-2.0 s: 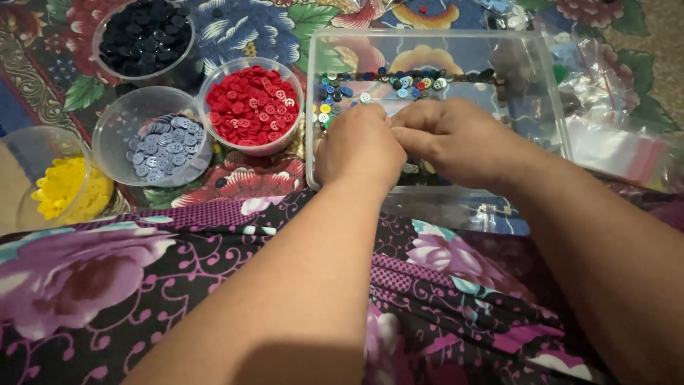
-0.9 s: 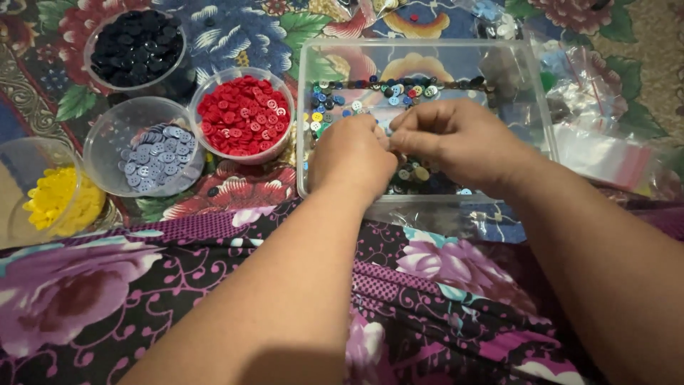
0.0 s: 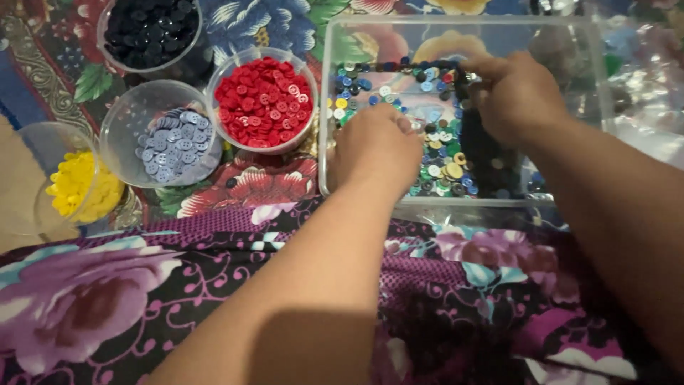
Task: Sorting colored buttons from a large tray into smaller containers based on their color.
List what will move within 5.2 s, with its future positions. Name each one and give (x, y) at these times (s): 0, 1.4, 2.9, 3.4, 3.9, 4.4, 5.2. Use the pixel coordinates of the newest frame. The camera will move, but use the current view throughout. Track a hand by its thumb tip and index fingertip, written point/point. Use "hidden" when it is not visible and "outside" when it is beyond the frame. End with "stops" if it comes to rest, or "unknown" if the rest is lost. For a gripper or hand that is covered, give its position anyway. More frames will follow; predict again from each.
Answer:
clear rectangular tray of mixed buttons: (466, 111) (466, 111) (466, 111) (466, 111) (466, 111) (466, 111) (471, 133)
small clear zip bag with red seal: (413, 124) (417, 120) (413, 121) (406, 123) (420, 127) (403, 114) (388, 102)
left hand: (408, 137)/(407, 139) (417, 139)/(408, 135) (415, 139)/(408, 131) (410, 138)/(404, 131) (426, 153)/(424, 140) (410, 132)/(419, 115) (394, 113)/(391, 102)
right hand: (483, 97)/(469, 70) (465, 102)/(473, 93) (461, 77)/(465, 65) (457, 119)/(459, 119) (521, 98)/(520, 103) (540, 99)/(540, 101) (480, 160)/(470, 147)

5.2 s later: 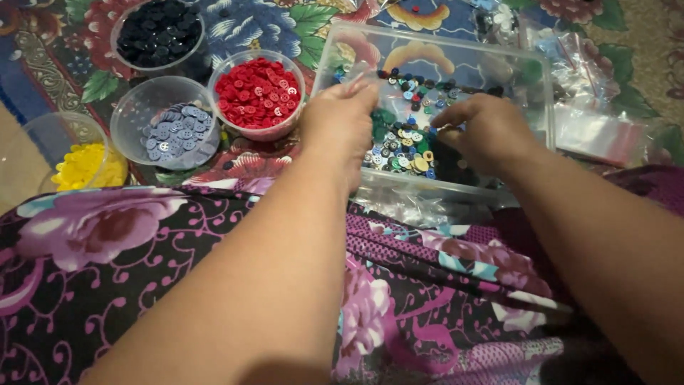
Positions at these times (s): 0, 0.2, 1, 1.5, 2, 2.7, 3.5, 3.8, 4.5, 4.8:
small clear zip bag with red seal: (363, 83) (360, 82) (378, 92) (382, 93) (393, 94) (392, 105) (393, 106) (392, 105) (390, 100) (386, 105)
left hand: (368, 91)/(366, 86) (371, 91)/(374, 90) (384, 107)/(385, 106) (388, 112)/(391, 111) (401, 114)/(396, 111) (398, 119)/(387, 107) (405, 124)/(390, 113) (402, 125)/(388, 113) (397, 124)/(388, 130) (388, 133)/(386, 128)
right hand: (442, 141)/(433, 130) (438, 141)/(433, 134) (433, 133)/(428, 124) (437, 114)/(437, 112) (427, 135)/(422, 129) (432, 144)/(429, 133) (432, 140)/(434, 135) (435, 139)/(435, 135) (434, 99)/(437, 106) (404, 114)/(402, 121)

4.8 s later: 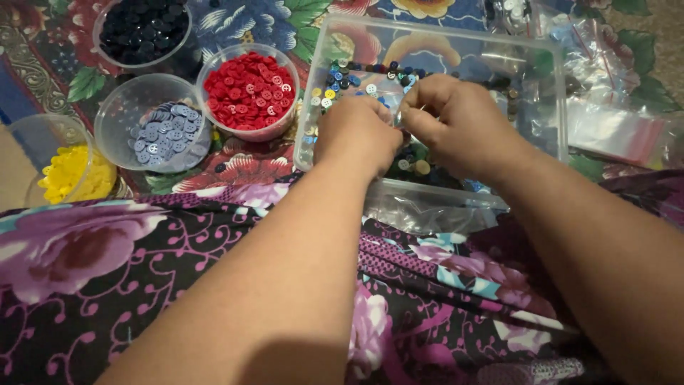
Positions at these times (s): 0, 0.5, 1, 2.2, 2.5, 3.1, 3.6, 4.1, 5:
small clear zip bag with red seal: (389, 107) (396, 118) (414, 133) (407, 114) (414, 123) (413, 126) (409, 126) (410, 122) (406, 130)
left hand: (391, 137)/(389, 131) (397, 142)/(397, 143) (398, 148)/(406, 145) (391, 133)/(394, 138) (395, 135)/(397, 143) (391, 134)/(396, 146) stops
right hand: (409, 118)/(407, 125) (400, 135)/(404, 145) (420, 151)/(427, 148) (464, 115)/(459, 104) (444, 146)/(435, 132) (464, 151)/(447, 143) (444, 172)/(436, 156) (452, 179)/(450, 158) (436, 185)/(430, 178)

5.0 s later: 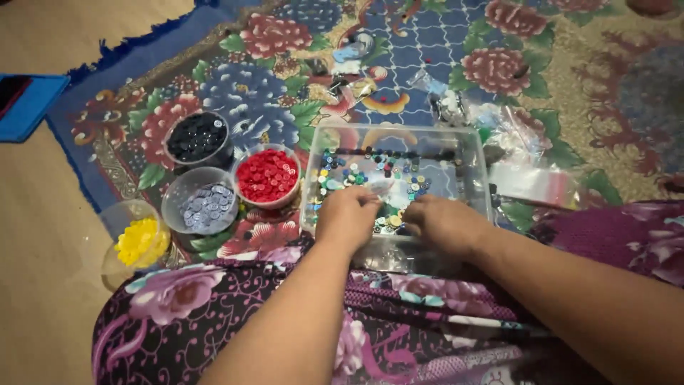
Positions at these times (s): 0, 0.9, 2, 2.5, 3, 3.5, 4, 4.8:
clear rectangular tray of mixed buttons: (395, 182) (395, 182) (398, 206) (399, 200) stops
small clear zip bag with red seal: (383, 192) (384, 201) (377, 205) (368, 195) (379, 194) (371, 195) (376, 197) (378, 190)
right hand: (410, 228)/(407, 223) (410, 249)/(400, 239) (401, 259)/(406, 252) (447, 195)/(439, 187) (419, 213)/(416, 209) (415, 215)/(419, 214) (410, 212)/(417, 210) (394, 183)/(397, 188)

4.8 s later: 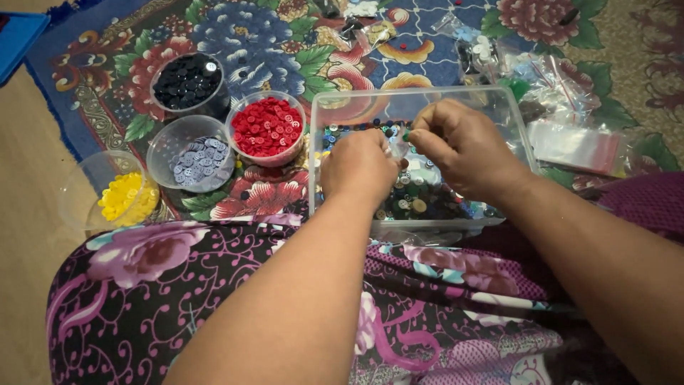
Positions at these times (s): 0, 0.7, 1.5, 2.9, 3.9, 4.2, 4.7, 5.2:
small clear zip bag with red seal: (395, 145) (398, 161) (391, 153) (387, 144) (386, 144) (386, 141) (383, 139) (383, 131)
left hand: (390, 167)/(385, 161) (394, 172)/(399, 168) (381, 165)/(388, 171) (373, 153)/(381, 152) (376, 156)/(379, 147) (377, 156)/(380, 147) (373, 148)/(378, 141) (374, 140)/(371, 142)
right hand: (416, 135)/(419, 142) (408, 184)/(399, 174) (415, 163)/(410, 165) (421, 128)/(423, 132) (418, 139)/(408, 134) (417, 137)/(395, 135) (403, 149)/(401, 141) (404, 110)/(409, 119)

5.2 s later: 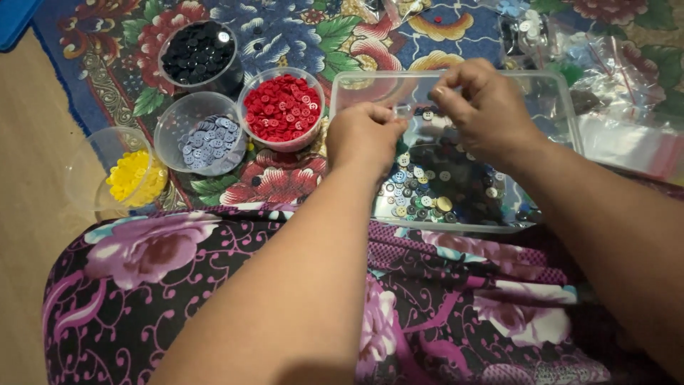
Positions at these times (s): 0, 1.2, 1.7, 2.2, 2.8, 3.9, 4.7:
small clear zip bag with red seal: (410, 118) (411, 127) (414, 126) (420, 127) (416, 128) stops
left hand: (400, 128)/(396, 130) (395, 146)/(405, 140) (399, 146)/(409, 141) (404, 146)/(408, 139) (412, 144)/(409, 146) (410, 140)/(406, 148) (409, 149)/(410, 146)
right hand: (436, 94)/(441, 105) (486, 134)/(464, 119) (463, 137)/(439, 119) (455, 117)/(461, 119) (427, 128)/(424, 130) (470, 131)/(475, 131) (414, 137)/(427, 135)

